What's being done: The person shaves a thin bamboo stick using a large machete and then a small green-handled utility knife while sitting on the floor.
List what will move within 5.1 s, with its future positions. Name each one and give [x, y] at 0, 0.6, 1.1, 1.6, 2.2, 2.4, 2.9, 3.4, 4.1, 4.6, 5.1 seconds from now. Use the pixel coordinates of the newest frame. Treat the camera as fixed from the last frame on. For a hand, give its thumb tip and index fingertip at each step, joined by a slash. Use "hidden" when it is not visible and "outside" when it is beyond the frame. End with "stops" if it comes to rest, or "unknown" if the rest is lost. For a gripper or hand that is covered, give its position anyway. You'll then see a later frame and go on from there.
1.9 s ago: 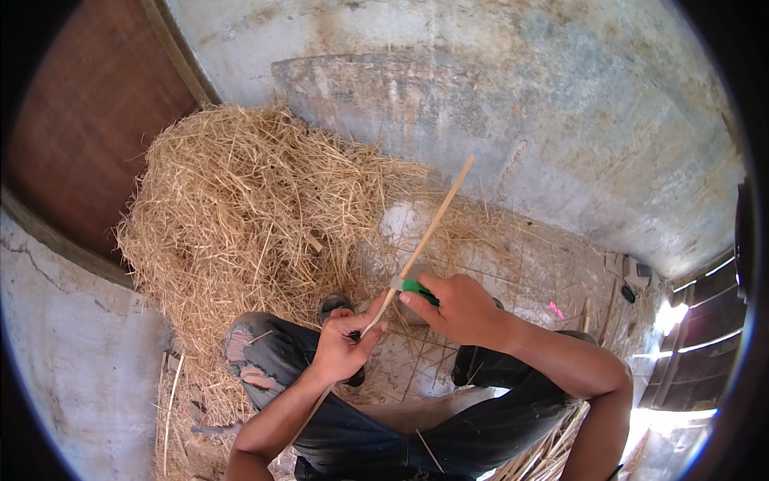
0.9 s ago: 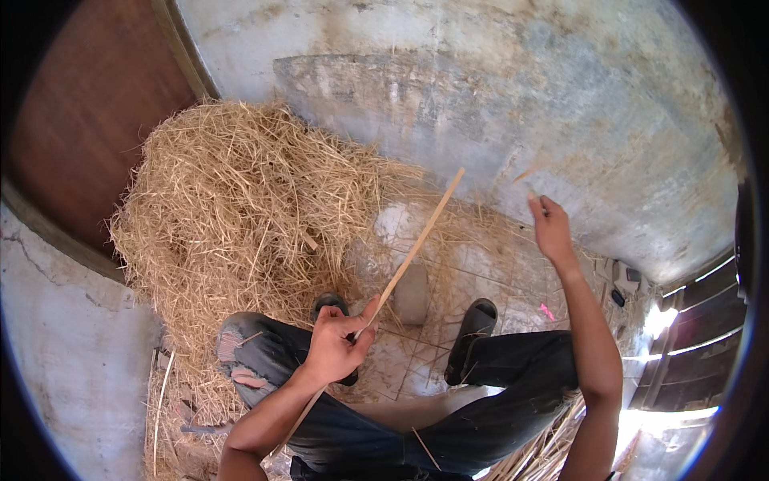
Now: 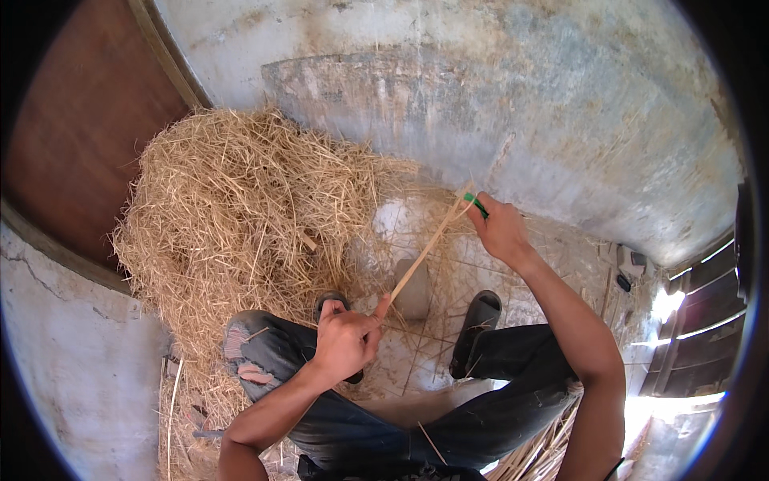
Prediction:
thin bamboo stick: [394, 293] [386, 293] [392, 305] [401, 305] [396, 306] [387, 303] [384, 310] stops
green-handled utility knife: [477, 204] [486, 218] [536, 186] [494, 213] [442, 258] [417, 287] [446, 241] [429, 279] [487, 221] [502, 191] [404, 302]
left hand: [375, 328]/[389, 304] [371, 331]/[376, 303] [376, 343]/[380, 315] [389, 338]/[394, 314] [393, 330]/[396, 305] [389, 325]/[391, 299] [385, 330]/[383, 308] [376, 328]/[375, 304] [378, 331]/[378, 311] [372, 337]/[375, 312] [380, 325]/[376, 304]
right hand: [470, 205]/[479, 210] [477, 221]/[484, 223] [523, 182]/[527, 193] [476, 195]/[472, 213] [416, 269]/[428, 272] [402, 300]/[418, 293] [436, 242]/[450, 250] [420, 283]/[439, 282] [468, 223]/[478, 230] [479, 195]/[485, 209] [396, 308]/[412, 300]

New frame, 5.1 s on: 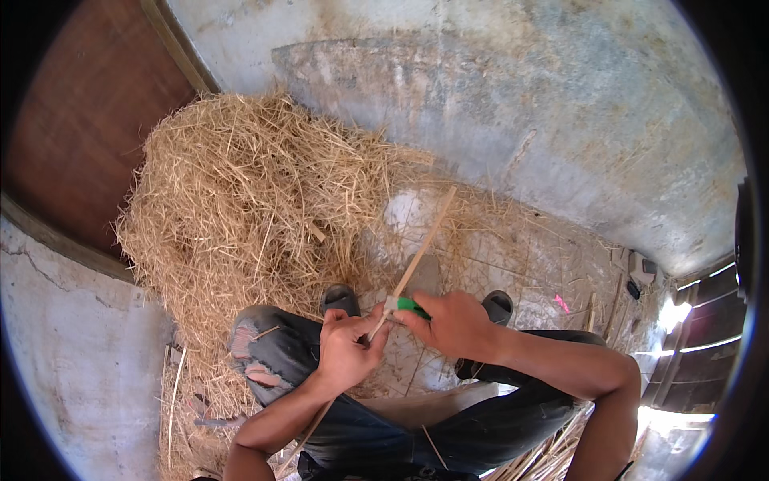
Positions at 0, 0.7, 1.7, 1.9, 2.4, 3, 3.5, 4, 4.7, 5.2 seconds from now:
thin bamboo stick: [387, 313] [389, 314] [387, 317] [392, 319] [388, 318] [395, 315] [385, 313] [389, 312] [396, 326] [402, 321]
green-handled utility knife: [413, 308] [414, 313] [457, 240] [544, 189] [414, 314] [483, 222] [566, 181] [422, 302] [545, 202] [443, 285]
left hand: [387, 331]/[384, 309] [391, 331]/[400, 311] [385, 334]/[398, 324] [387, 338]/[401, 328] [389, 334]/[400, 314] [399, 325]/[408, 302] [380, 331]/[398, 317] [388, 324]/[404, 313] [384, 342]/[406, 336] [392, 332]/[418, 326]
right hand: [405, 315]/[422, 305] [409, 315]/[428, 307] [455, 242]/[467, 244] [535, 186]/[537, 204] [404, 327]/[426, 315] [468, 224]/[484, 226] [559, 179]/[560, 202] [413, 314]/[435, 308] [529, 194]/[525, 213] [416, 294]/[425, 307]

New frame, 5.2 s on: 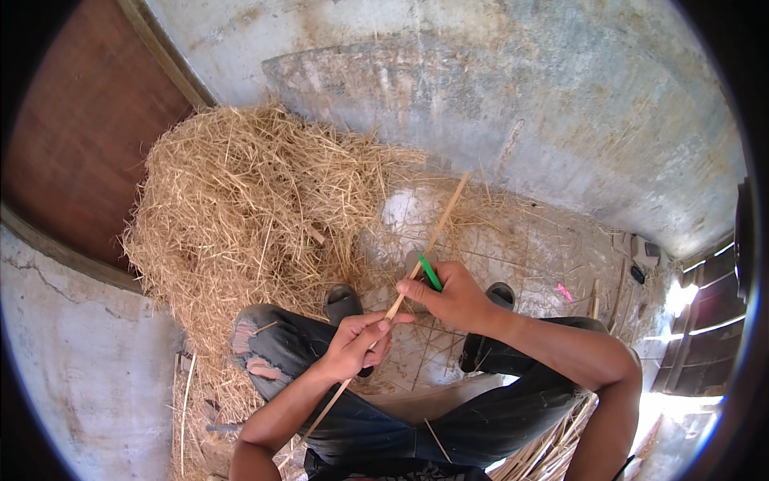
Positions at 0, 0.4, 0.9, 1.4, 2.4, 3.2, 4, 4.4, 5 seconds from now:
thin bamboo stick: [393, 310] [383, 305] [388, 310] [395, 327] [389, 322] [385, 314] [380, 317] [400, 321] [395, 314]
green-handled utility knife: [430, 273] [414, 297] [414, 301] [551, 163] [576, 168] [458, 239] [441, 251] [520, 214] [443, 270]
left hand: [383, 321]/[410, 316] [374, 313]/[404, 311] [379, 321]/[401, 316] [381, 333]/[403, 333] [374, 332]/[402, 338] [383, 324]/[399, 317] [378, 336]/[389, 322] [390, 340]/[404, 324] [382, 332]/[408, 326]
right hand: [403, 282]/[414, 296] [403, 308]/[424, 304] [405, 307]/[429, 301] [530, 165]/[534, 176] [559, 163]/[559, 184] [450, 241]/[466, 239] [441, 253]/[453, 248] [510, 187]/[498, 208] [413, 278]/[420, 287]

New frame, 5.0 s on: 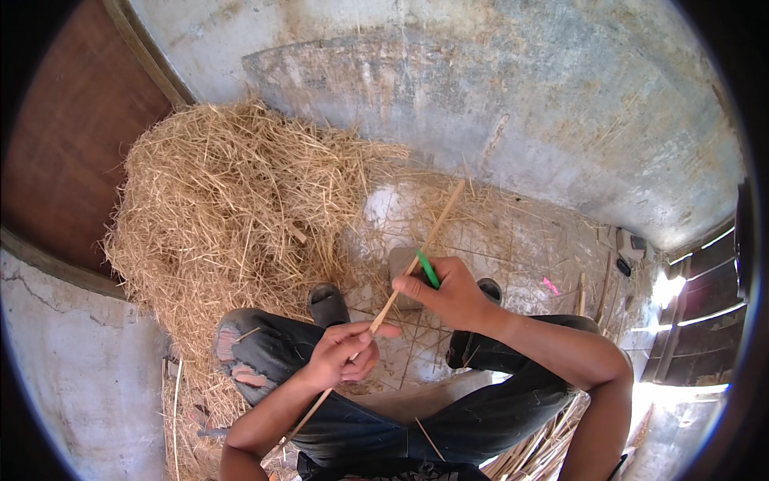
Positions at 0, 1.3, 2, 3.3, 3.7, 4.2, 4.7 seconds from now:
green-handled utility knife: [429, 271] [511, 180] [458, 217] [552, 170] [400, 296] [563, 161] [400, 296]
left hand: [368, 336]/[394, 328] [368, 346]/[380, 328] [365, 337]/[369, 315] [363, 339]/[367, 316] [365, 331]/[369, 313] [360, 340]/[366, 319] [360, 334]/[368, 310]
right hand: [398, 279]/[405, 288] [490, 182]/[496, 199] [438, 229]/[455, 234] [547, 159]/[550, 186] [393, 304]/[408, 295] [549, 155]/[551, 182] [391, 305]/[411, 298]

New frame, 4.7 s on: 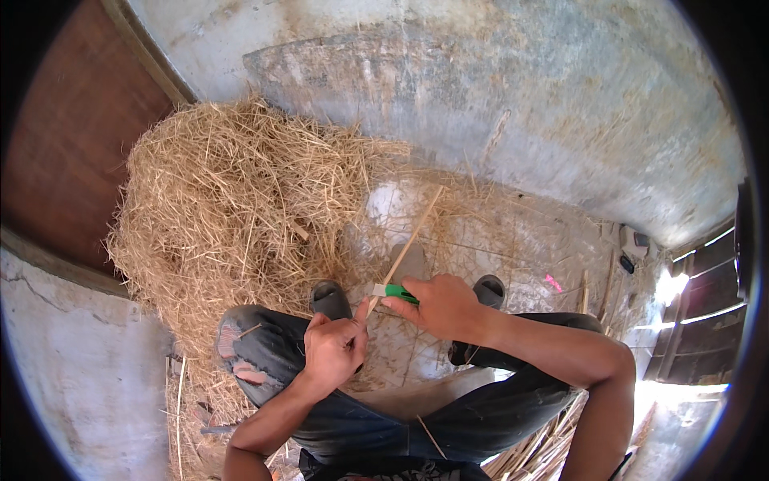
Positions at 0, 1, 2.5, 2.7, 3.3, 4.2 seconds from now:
green-handled utility knife: [400, 292] [400, 292] [398, 293] [435, 244] [444, 213] [404, 296]
left hand: [360, 330]/[369, 306] [369, 331]/[375, 306] [364, 326]/[378, 309] [371, 328]/[379, 306] [365, 331]/[372, 309] [363, 327]/[385, 318]
right hand: [392, 301]/[412, 294] [380, 301]/[398, 301] [389, 302]/[412, 294] [421, 250]/[445, 253] [435, 218]/[453, 226] [388, 311]/[407, 302]

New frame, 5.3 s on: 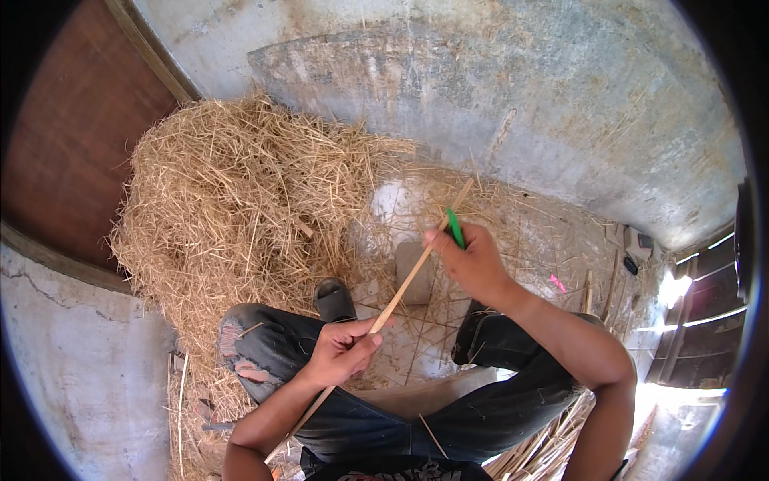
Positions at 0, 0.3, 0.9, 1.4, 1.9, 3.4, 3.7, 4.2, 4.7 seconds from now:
thin bamboo stick: [387, 313] [389, 311] [390, 292] [38, 195] [387, 262] [457, 144] [456, 158] [457, 160] [479, 176]
green-handled utility knife: [457, 231] [428, 272] [467, 231] [431, 254] [468, 230] [426, 258] [446, 222] [441, 220] [451, 237]
left hand: [376, 338]/[391, 319] [383, 338]/[387, 312] [368, 323]/[381, 309] unknown
right hand: [427, 235]/[431, 250] [400, 284]/[409, 290] [439, 220]/[436, 244] [409, 260]/[409, 271] [442, 202]/[432, 219] [418, 268]/[433, 264] [435, 232]/[448, 229] [432, 230]/[444, 240] [442, 241]/[442, 226]

